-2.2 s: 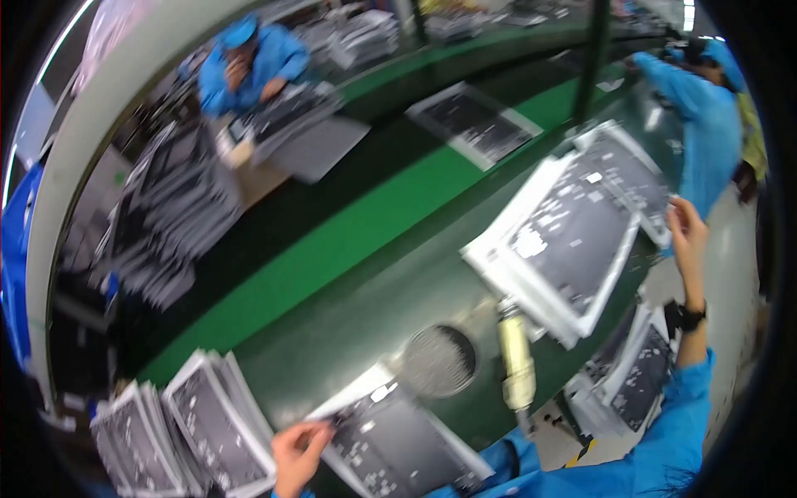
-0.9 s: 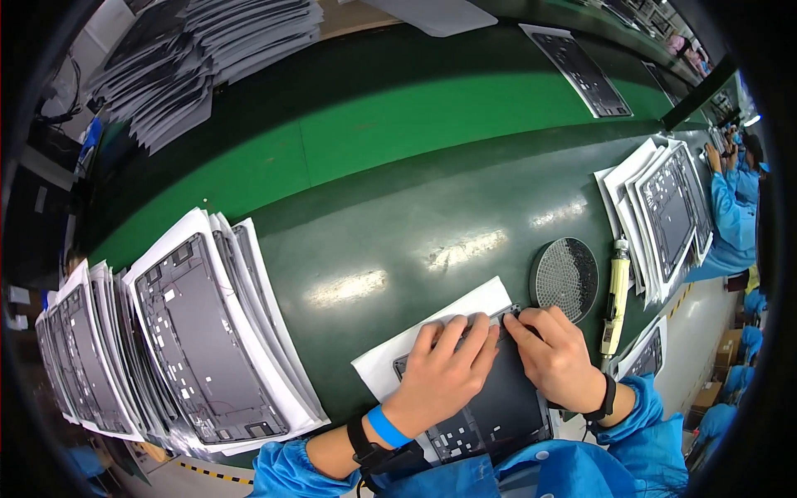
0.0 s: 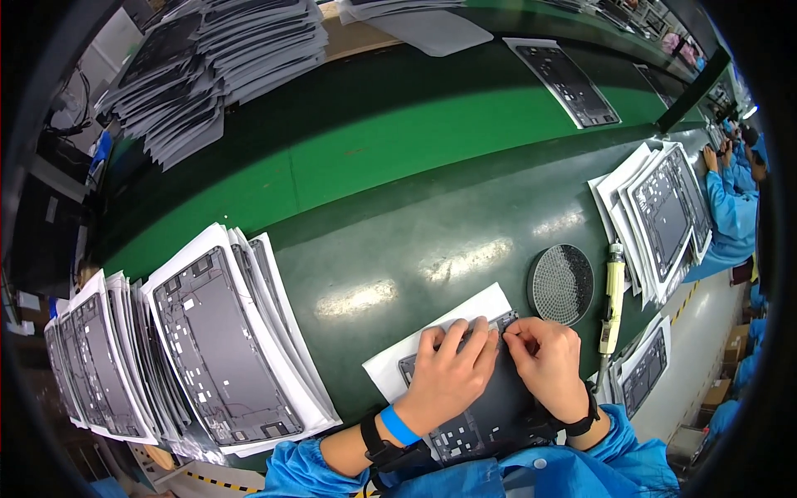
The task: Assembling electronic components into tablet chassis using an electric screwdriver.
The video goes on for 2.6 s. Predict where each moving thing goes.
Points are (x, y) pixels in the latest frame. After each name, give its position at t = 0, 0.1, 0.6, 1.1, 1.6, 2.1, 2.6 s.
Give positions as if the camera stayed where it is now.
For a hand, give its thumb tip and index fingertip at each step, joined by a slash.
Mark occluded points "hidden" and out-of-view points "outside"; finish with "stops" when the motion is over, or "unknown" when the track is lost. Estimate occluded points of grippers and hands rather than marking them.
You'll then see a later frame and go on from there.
right hand: (512, 339)/(514, 332) (518, 340)/(521, 333) (515, 332)/(513, 325) (507, 341)/(507, 339) (496, 347)/(504, 338) (645, 323)/(644, 327) (604, 281)/(605, 273)

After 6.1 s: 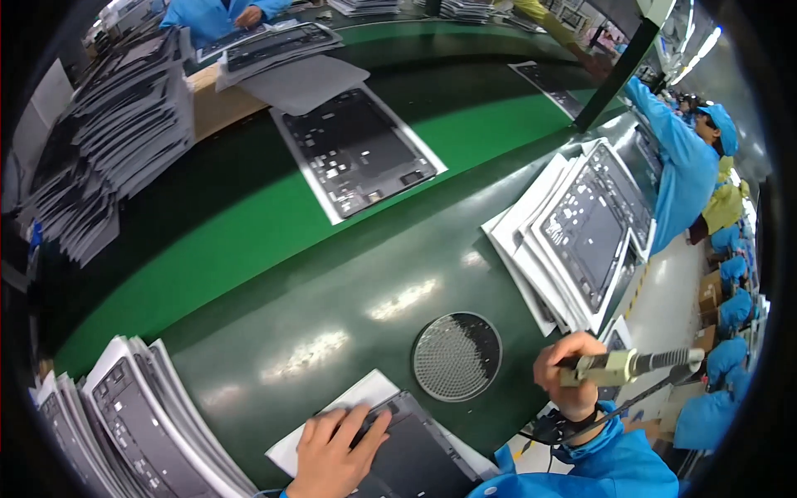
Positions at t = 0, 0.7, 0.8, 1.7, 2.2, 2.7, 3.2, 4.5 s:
cream electric screwdriver: (600, 369) (522, 380) (518, 380) (505, 409) (506, 398) (552, 361) (597, 332) (621, 319)
tablet chassis on white sheet: (405, 461) (405, 438) (405, 437) (421, 426) (431, 417) (443, 405) (458, 408) (487, 388)
left hand: (382, 440)/(385, 415) (394, 430)/(391, 410) (395, 429)/(392, 409) (409, 415)/(409, 392) (416, 399)/(417, 385) (430, 392)/(431, 371) (449, 368)/(455, 357) (483, 377)/(482, 357)
right hand: (590, 391)/(554, 353) (498, 406)/(473, 377) (498, 405)/(470, 375) (510, 454)/(462, 400) (467, 407)/(458, 388) (578, 400)/(513, 355) (625, 359)/(553, 330) (662, 336)/(583, 339)

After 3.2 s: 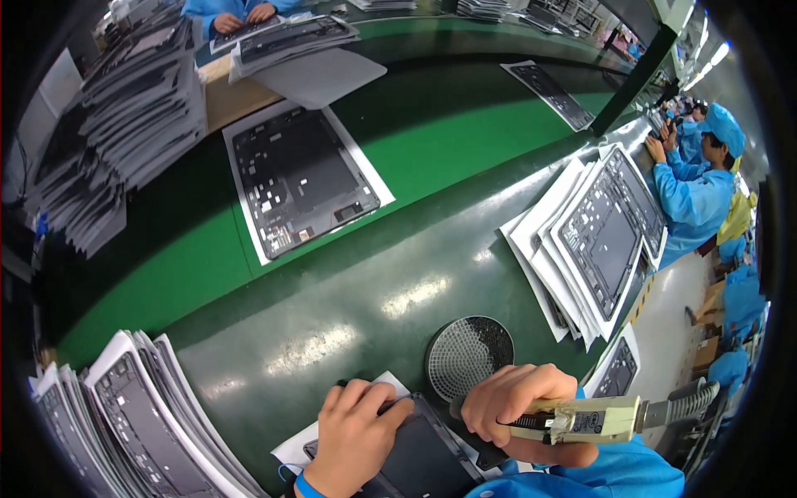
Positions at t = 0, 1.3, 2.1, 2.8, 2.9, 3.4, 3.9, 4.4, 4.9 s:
cream electric screwdriver: (567, 420) (598, 415) (554, 389) (546, 369) (556, 363) (606, 321) (617, 268) (629, 255) (650, 266)
tablet chassis on white sheet: (405, 461) (426, 453) (445, 428) (453, 414) (458, 413) (481, 400) (501, 393) (608, 287) (608, 287)
left hand: (400, 417)/(408, 406) (429, 437)/(420, 421) (431, 419)/(432, 395) (445, 404)/(446, 385) (448, 406)/(450, 382) (469, 389)/(469, 367) (484, 365)/(490, 358) (516, 357)/(521, 342) (532, 358)/(538, 323)
right hand: (596, 460)/(506, 409) (654, 440)/(532, 441) (525, 409)/(499, 383) (536, 396)/(500, 366) (543, 390)/(509, 362) (648, 347)/(570, 326) (657, 250)/(601, 264) (659, 239)/(613, 249) (686, 258)/(634, 267)

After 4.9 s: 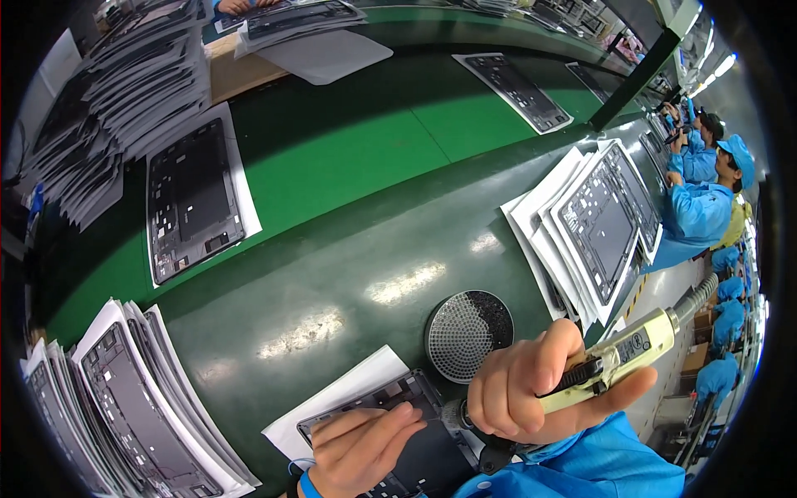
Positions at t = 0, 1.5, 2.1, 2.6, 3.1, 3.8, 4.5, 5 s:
cream electric screwdriver: (585, 373) (607, 334) (619, 315) (637, 295) (651, 286) (665, 287) (672, 292) (675, 287)
left hand: (410, 421)/(405, 396) (460, 391)/(465, 360) (478, 384)/(488, 356) (524, 382)/(526, 364) (521, 376)/(527, 377) (523, 358)/(531, 359) (530, 352)/(538, 354) (529, 360)/(534, 356)
right hand: (660, 362)/(545, 382) (670, 338)/(575, 342) (676, 315)/(589, 323) (686, 291)/(610, 299) (697, 275)/(642, 273) (708, 298)/(646, 287) (704, 303)/(645, 298) (712, 301)/(652, 292)

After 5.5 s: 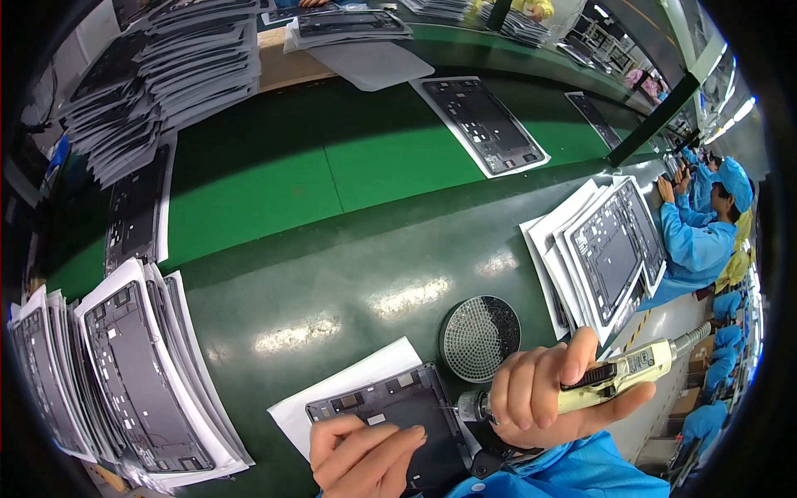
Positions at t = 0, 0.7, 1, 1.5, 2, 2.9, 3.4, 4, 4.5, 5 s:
cream electric screwdriver: (585, 385) (596, 388) (601, 389) (609, 383) (615, 379) (635, 414) (617, 407) (571, 347) stops
tablet chassis on white sheet: (398, 436) (398, 436) (398, 436) (398, 436) (398, 436) (398, 436) (398, 436) (389, 431) (391, 425) (364, 192)
left hand: (412, 440)/(418, 433) (447, 425)/(452, 416) (454, 427)/(456, 413) (454, 426)/(455, 416) (467, 432)/(465, 415) outside outside outside outside (349, 408)/(321, 351)
right hand: (658, 387)/(572, 376) (664, 389)/(583, 382) (665, 387)/(580, 381) (672, 384)/(595, 378) (673, 378)/(593, 374) (653, 436)/(611, 425) (576, 422)/(603, 376) (575, 354)/(569, 338) (477, 478)/(470, 457) (545, 319)/(538, 254)

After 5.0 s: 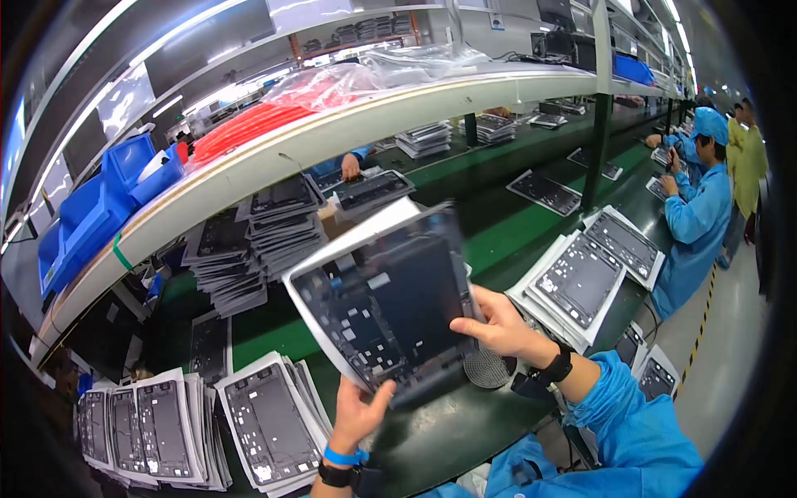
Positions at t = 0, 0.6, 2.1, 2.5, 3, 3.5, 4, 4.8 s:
tablet chassis on white sheet: (386, 303) (420, 372) hidden (385, 372) (419, 385) (448, 461) (397, 423) (404, 424)
tablet chassis on white sheet: (209, 346) (209, 346) (206, 359) (186, 342) (282, 347) (390, 403) (402, 419) (411, 423)
tablet chassis on white sheet: (426, 263) (426, 263) (426, 263) (426, 263) (426, 263) (426, 263) (426, 263) (356, 296)
left hand: (384, 384)/(369, 357) (390, 375)/(375, 365) (380, 393)/(379, 385) (389, 385)/(388, 378) (402, 401)/(387, 388) (381, 439)/(384, 433) (377, 441)/(373, 434) (380, 442)/(374, 434)
right hand: (452, 330)/(441, 306) (266, 356)/(268, 352) (217, 375)/(216, 373) (189, 334)/(187, 329) (289, 312)/(272, 304) (455, 402)/(452, 400) (477, 435)/(463, 435) (397, 293)/(403, 296)

